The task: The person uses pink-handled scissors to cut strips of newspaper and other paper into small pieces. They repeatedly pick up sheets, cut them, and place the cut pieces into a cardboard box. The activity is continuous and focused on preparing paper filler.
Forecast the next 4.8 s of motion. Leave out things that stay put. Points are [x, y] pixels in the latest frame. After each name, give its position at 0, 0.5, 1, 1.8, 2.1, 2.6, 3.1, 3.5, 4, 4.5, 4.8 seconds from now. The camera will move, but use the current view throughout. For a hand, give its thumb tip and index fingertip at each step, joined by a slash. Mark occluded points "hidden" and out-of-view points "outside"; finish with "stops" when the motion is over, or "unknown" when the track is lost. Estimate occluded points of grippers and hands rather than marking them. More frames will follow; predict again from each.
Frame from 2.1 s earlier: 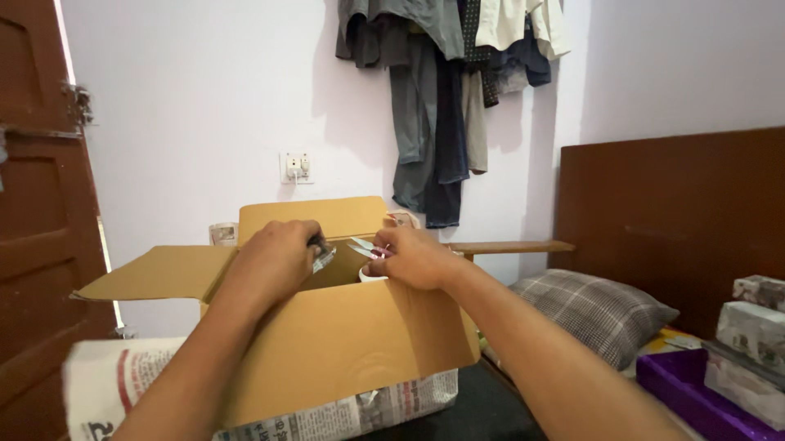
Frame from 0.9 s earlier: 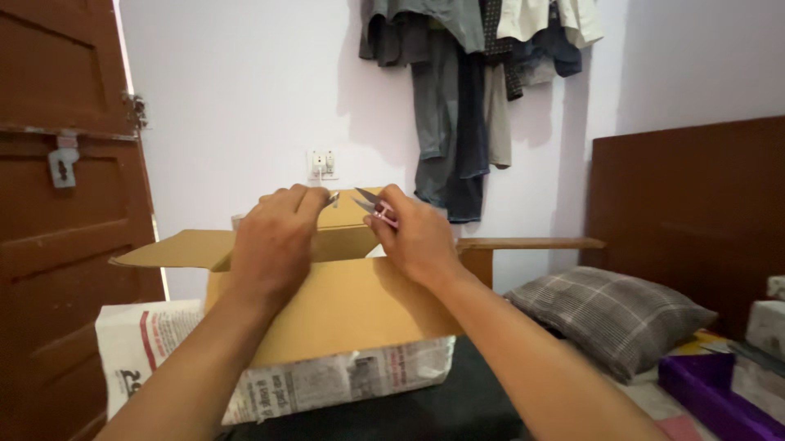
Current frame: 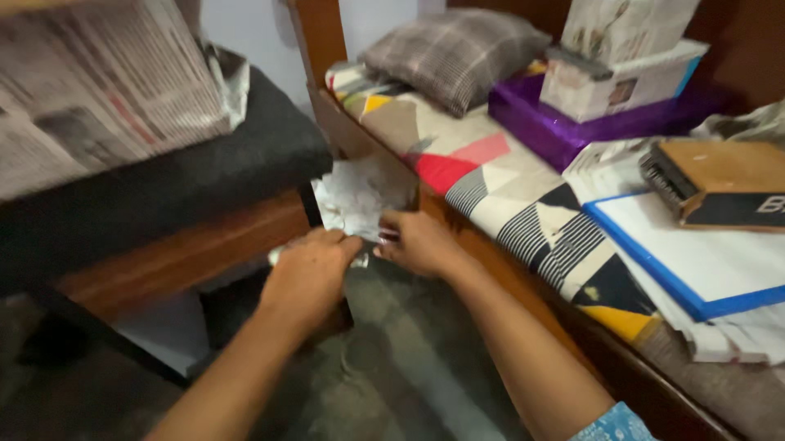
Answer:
pink-handled scissors: [386, 236] [387, 307] [388, 307] [387, 306] [386, 269] [381, 48] outside [362, 46] [526, 46] [533, 97] [505, 63]
small folded newspaper strip: [357, 260] [352, 335] [337, 327] [333, 316] [337, 303] [172, 125] [205, 73] [223, 44] [423, 25] [459, 64] [447, 43]
roll of clear tape: hidden [375, 340] [375, 340] [383, 333] [401, 290] [280, 56] outside [303, 64] [477, 64] [504, 127] [485, 106]
left hand: [342, 265]/[354, 253] [339, 334]/[346, 321] [328, 325]/[334, 317] [327, 317]/[330, 308] [330, 300]/[331, 290] [150, 132]/[146, 99] [79, 49]/[72, 32] [216, 68]/[216, 41] [412, 32]/[422, 19] [452, 67]/[454, 58] [442, 41]/[444, 35]
right hand: [379, 253]/[385, 230] [387, 316]/[389, 306] [394, 313]/[394, 305] [394, 310]/[395, 305] [407, 255]/[405, 247] [353, 53]/[376, 29] [313, 8]/outside [349, 68]/[380, 51] [514, 65]/[536, 50] [522, 106]/[547, 94] [488, 70]/[504, 63]

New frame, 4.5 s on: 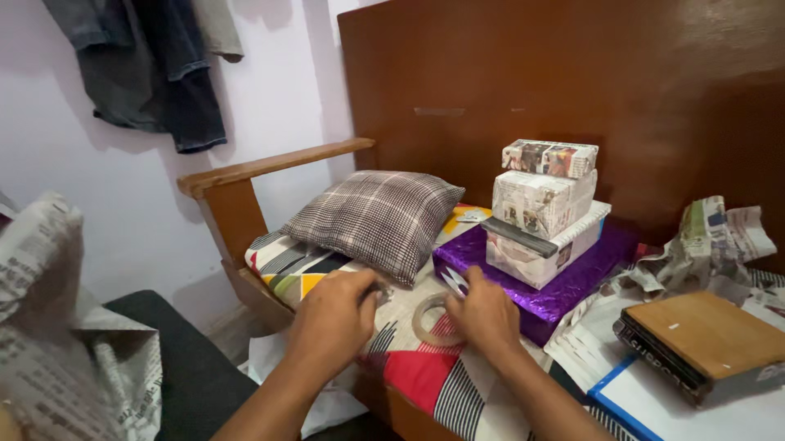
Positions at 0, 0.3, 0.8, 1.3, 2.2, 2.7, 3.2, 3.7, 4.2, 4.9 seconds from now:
pink-handled scissors: [456, 283] [428, 282] [289, 234] hidden outside outside outside outside outside outside
small folded newspaper strip: [383, 292] [368, 284] [205, 262] hidden hidden outside outside outside outside outside
roll of clear tape: [438, 320] [421, 330] hidden hidden hidden hidden hidden hidden hidden hidden
left hand: [376, 297]/[375, 285] [361, 285]/[362, 276] [170, 295]/[183, 255] unknown
right hand: [449, 294]/[467, 276] [414, 293]/[427, 280] [263, 264]/[292, 221] unknown

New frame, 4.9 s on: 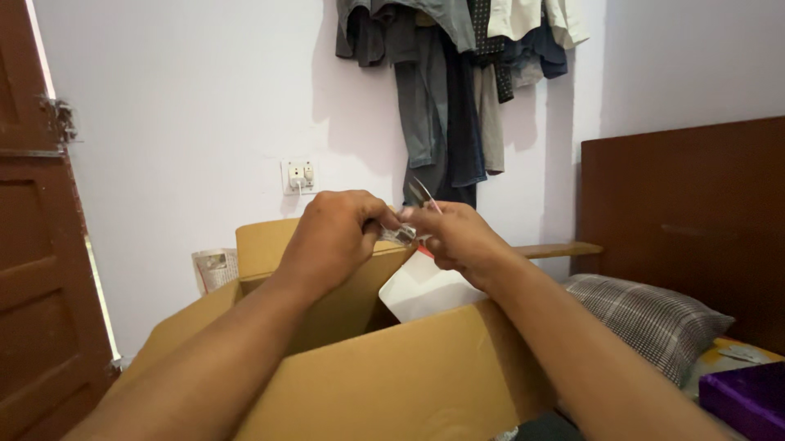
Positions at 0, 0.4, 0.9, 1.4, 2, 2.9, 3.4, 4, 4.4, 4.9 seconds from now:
pink-handled scissors: [427, 198] [414, 201] [388, 207] [381, 222] [383, 220] [374, 230] stops
small folded newspaper strip: [397, 234] [374, 234] [349, 246] [354, 220] [357, 243] [350, 263] [346, 271] [343, 251] [348, 260] [361, 242]
left hand: [380, 223]/[397, 218] [386, 234]/[379, 217] [354, 220]/[362, 213] [348, 209]/[358, 217] [361, 222]/[365, 221] [355, 233]/[358, 245] [357, 240]/[360, 250] [349, 223]/[349, 236] [356, 232]/[360, 240] [360, 241]/[363, 252]
right hand: [415, 221]/[403, 222] [386, 232]/[388, 219] [400, 208]/[389, 235] [386, 234]/[373, 227] [383, 231]/[373, 228] [381, 241]/[378, 240] [380, 246]/[377, 247] [381, 241]/[369, 242] stops

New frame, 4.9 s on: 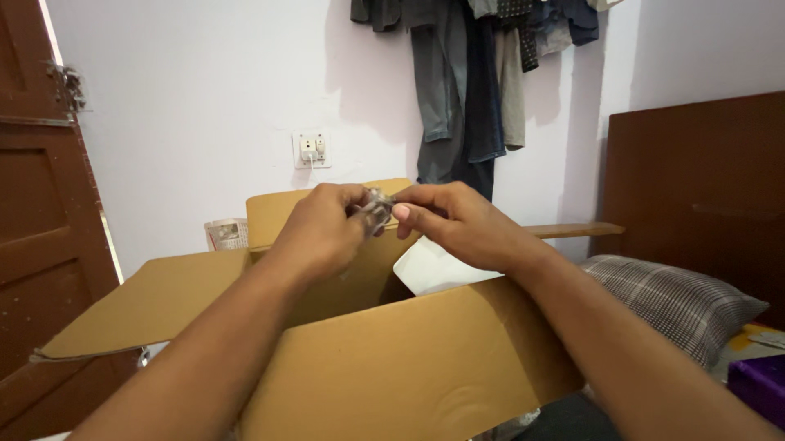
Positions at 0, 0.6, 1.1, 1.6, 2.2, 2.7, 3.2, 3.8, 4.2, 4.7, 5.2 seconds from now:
small folded newspaper strip: [373, 212] [364, 246] [363, 253] [355, 227] [358, 231] [358, 234] [358, 240] [354, 241] [357, 236] [356, 232] [358, 239]
left hand: [372, 211]/[375, 223] [383, 210]/[387, 224] [380, 221]/[384, 230] [365, 192]/[365, 201] [364, 198]/[369, 210] [367, 195]/[374, 213] [365, 201]/[370, 214] [366, 206]/[369, 220] [366, 199]/[370, 219] [363, 199]/[356, 191] [374, 207]/[373, 207]
right hand: [395, 211]/[385, 214] [394, 213]/[379, 208] [392, 219]/[382, 214] [392, 214]/[383, 205] [393, 211]/[379, 199] [392, 212]/[389, 207] [392, 216]/[390, 217] [392, 217]/[391, 216] [393, 214]/[390, 215] [393, 214]/[387, 208] [393, 212]/[385, 208]

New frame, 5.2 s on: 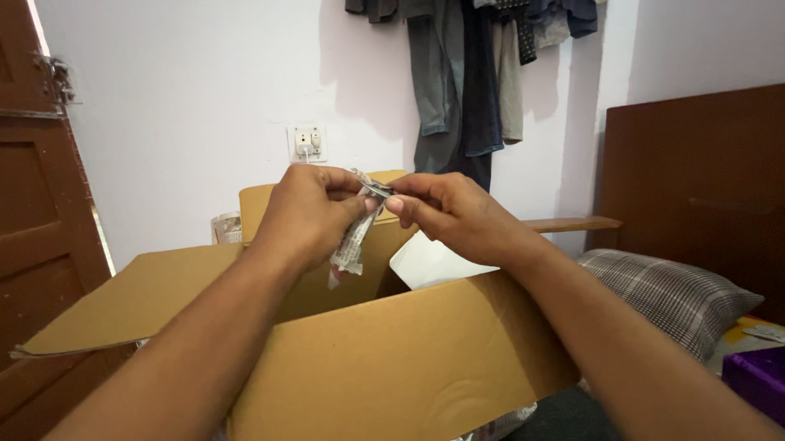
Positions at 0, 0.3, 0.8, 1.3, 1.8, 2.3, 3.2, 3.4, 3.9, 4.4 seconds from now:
pink-handled scissors: [383, 191] [383, 194] [383, 198] [382, 203] [398, 220] [407, 188] [435, 153] [407, 162] [433, 157] [424, 168]
small folded newspaper strip: [355, 232] [352, 235] [353, 233] [350, 238] [342, 212] [373, 209] [389, 201] [386, 210] [387, 205] [380, 188]
left hand: [371, 198]/[370, 199] [375, 201]/[367, 204] [365, 208]/[356, 205] [366, 213]/[356, 208] [329, 214]/[324, 209] [383, 218]/[370, 213] [392, 207]/[380, 187] [381, 203]/[377, 193] [387, 197]/[385, 202] [367, 187]/[371, 168]
right hand: [390, 203]/[382, 200] [389, 208]/[382, 203] [392, 211]/[383, 210] [390, 216]/[383, 211] [394, 231]/[399, 219] [391, 210]/[393, 191] [416, 172]/[419, 178] [406, 175]/[407, 186] [412, 179]/[414, 179] [410, 194]/[410, 189]

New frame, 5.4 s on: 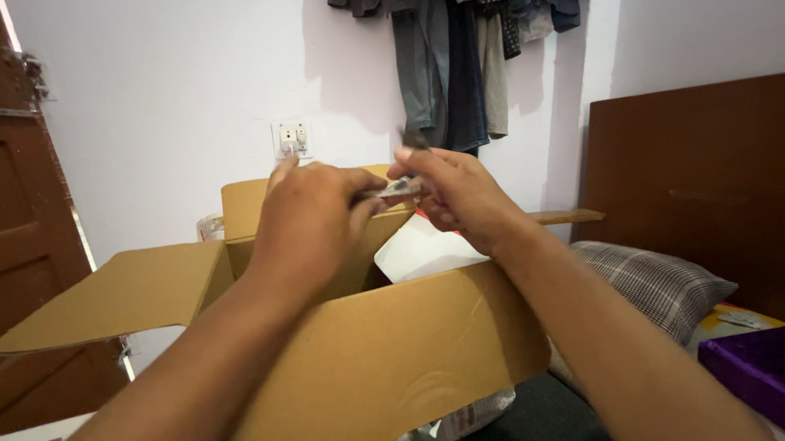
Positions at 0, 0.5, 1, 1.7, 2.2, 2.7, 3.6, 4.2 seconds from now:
pink-handled scissors: [415, 143] [362, 196] [360, 198] [360, 207] stops
small folded newspaper strip: [395, 189] [327, 201] [341, 201] [333, 237] [334, 243] [330, 238] [338, 242] [336, 242]
left hand: [379, 203]/[378, 186] [323, 201]/[330, 200] [348, 213]/[352, 213] [350, 225]/[350, 224] [350, 233]/[347, 236] [350, 221]/[353, 227] [358, 227]/[356, 230] [355, 227]/[351, 232]
right hand: [410, 154]/[401, 181] [368, 199]/[374, 197] [369, 207]/[366, 210] [368, 216]/[373, 219] [366, 223]/[374, 231] [367, 224]/[384, 223] [365, 226]/[392, 236] [366, 224]/[390, 232]

